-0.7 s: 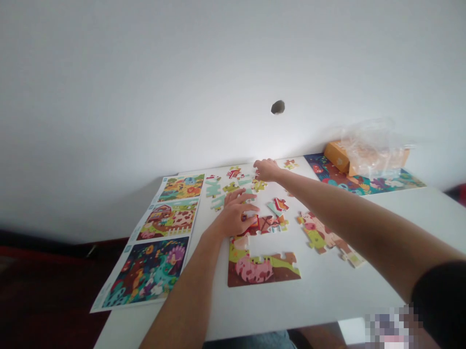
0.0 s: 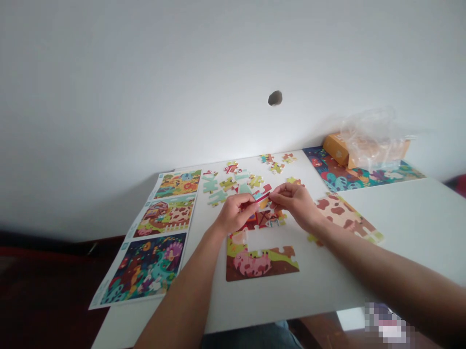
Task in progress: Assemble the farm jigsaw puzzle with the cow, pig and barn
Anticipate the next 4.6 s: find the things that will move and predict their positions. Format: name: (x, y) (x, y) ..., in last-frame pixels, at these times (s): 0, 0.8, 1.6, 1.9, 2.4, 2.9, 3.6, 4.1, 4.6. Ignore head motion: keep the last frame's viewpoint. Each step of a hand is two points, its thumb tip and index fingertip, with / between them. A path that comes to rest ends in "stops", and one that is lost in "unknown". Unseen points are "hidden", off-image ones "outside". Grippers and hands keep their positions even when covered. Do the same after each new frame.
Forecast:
puzzle piece with red barn stripe and blue window: (261, 195) (257, 228) (261, 206) (264, 193) stops
left hand: (259, 205)/(254, 212) (256, 217)/(248, 224) (250, 202)/(249, 210) (248, 199)/(251, 201) (246, 201)/(249, 200) (242, 198)/(245, 195) (236, 195)/(233, 184) stops
right hand: (269, 195)/(274, 197) (263, 221)/(259, 211) (271, 202)/(271, 202) (279, 196)/(275, 195) (276, 198)/(272, 196) (283, 198)/(273, 192) (284, 196)/(274, 192) (284, 196)/(275, 193) (264, 164)/(269, 162)

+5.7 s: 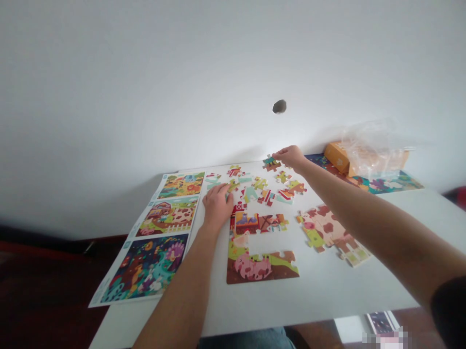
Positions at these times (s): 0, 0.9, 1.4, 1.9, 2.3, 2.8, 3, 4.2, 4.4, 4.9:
puzzle piece with farmer's teal overalls: (272, 163) (304, 180) (284, 194) (278, 228) (278, 235) (278, 237) stops
left hand: (230, 194)/(231, 186) (224, 186)/(228, 183) (242, 190)/(245, 186) (261, 211)/(257, 218) (263, 219)/(257, 224) (264, 223)/(267, 219) (266, 226)/(272, 220) (271, 267)/(274, 220) stops
right hand: (273, 157)/(277, 160) (309, 171)/(311, 175) (287, 187)/(290, 190) (280, 223)/(282, 220) (284, 232)/(285, 230) (284, 231)/(284, 226) (283, 243)/(279, 225) (278, 248)/(280, 229) (280, 249)/(281, 230) (281, 252)/(277, 231)

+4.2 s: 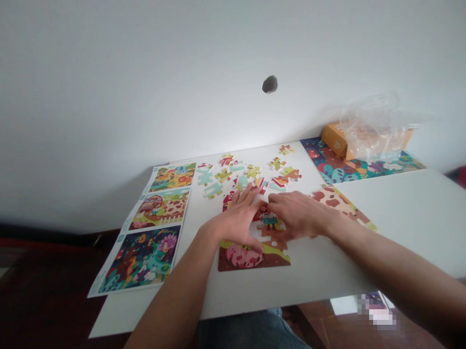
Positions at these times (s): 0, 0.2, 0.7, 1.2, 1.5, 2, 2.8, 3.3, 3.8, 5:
left hand: (264, 255)/(267, 209) (264, 256)/(267, 209) (264, 256)/(267, 209) (265, 233)/(266, 211) (267, 233)/(265, 212) (267, 228)/(270, 214) (264, 222)/(266, 201) (263, 222)/(261, 208) (264, 223)/(261, 208) (226, 184)/(226, 179)
right hand: (270, 236)/(273, 217) (272, 237)/(274, 218) (272, 240)/(270, 219) (276, 230)/(273, 217) (277, 230)/(272, 215) (274, 238)/(286, 229) (279, 221)/(289, 214) (278, 220)/(289, 214) (280, 220)/(288, 216) (281, 188)/(286, 180)

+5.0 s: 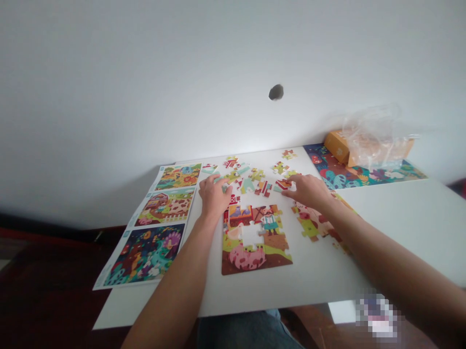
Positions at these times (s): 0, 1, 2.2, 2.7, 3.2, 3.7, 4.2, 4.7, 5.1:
green and brown puzzle piece: (293, 175) (293, 178) (308, 161) (286, 174) (276, 189) (265, 192) (276, 182) (295, 178) (293, 178)
left hand: (230, 186)/(230, 181) (247, 201)/(254, 195) (250, 201)/(255, 193) (250, 194)/(252, 190) (257, 198)/(257, 184) (256, 193)/(257, 181) (257, 195)/(258, 197) (246, 192)/(244, 185) (244, 193)/(245, 185)
right hand: (283, 191)/(289, 184) (286, 182)/(300, 177) (314, 158)/(313, 154) (295, 176)/(290, 169) (282, 187)/(280, 179) (273, 195)/(271, 191) (280, 178)/(281, 182) (302, 170)/(300, 173) (284, 184)/(287, 178)

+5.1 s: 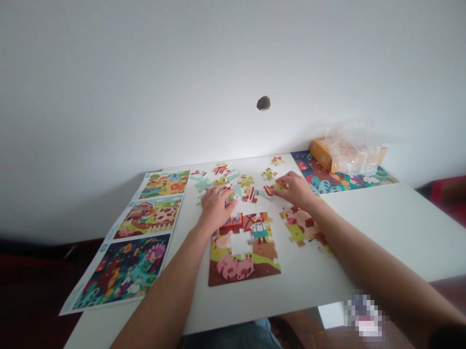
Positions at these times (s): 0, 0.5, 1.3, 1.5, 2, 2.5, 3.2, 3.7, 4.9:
mint puzzle piece with red and orange barn roof: (267, 192) (267, 193) (256, 206) (241, 240) (240, 243) (268, 195) (267, 199) hidden hidden
left hand: (233, 200)/(234, 192) (233, 200)/(234, 192) (234, 200)/(235, 192) (234, 200)/(235, 191) (235, 201)/(235, 192) (234, 200)/(234, 191) (227, 197)/(224, 189) (223, 196)/(223, 193) (230, 198)/(228, 196)
right hand: (273, 190)/(276, 184) (269, 199)/(269, 187) (260, 218)/(263, 204) (248, 253)/(248, 234) (247, 254)/(250, 235) (268, 201)/(274, 194) (264, 202)/(260, 195) (263, 206)/(254, 198) (258, 206)/(259, 201)

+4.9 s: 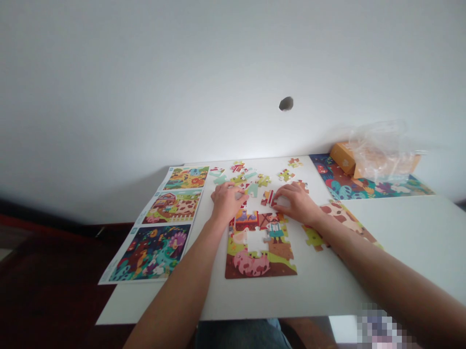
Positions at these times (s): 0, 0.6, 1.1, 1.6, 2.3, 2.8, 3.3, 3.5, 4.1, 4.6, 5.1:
yellow-green puzzle piece with orange and cream details: (295, 163) (295, 163) (295, 163) (295, 163) (295, 163) (295, 163) (295, 163) (295, 163) (294, 163) (290, 166) (257, 241)
left hand: (246, 196)/(244, 193) (245, 196)/(244, 194) (226, 191)/(228, 188) (228, 192)/(230, 188) (228, 192)/(231, 186) (229, 192)/(232, 187) (237, 191)/(240, 185) (237, 191)/(240, 186) (215, 194)/(220, 182) (218, 192)/(226, 182) (224, 191)/(234, 184)
right hand: (274, 206)/(275, 201) (276, 206)/(272, 199) (276, 207)/(274, 204) (276, 206)/(273, 203) (279, 202)/(274, 197) (317, 181)/(311, 177) (295, 191)/(292, 186) (292, 193)/(293, 183) (290, 167)/(300, 157) (293, 164)/(296, 171) (262, 228)/(261, 234)

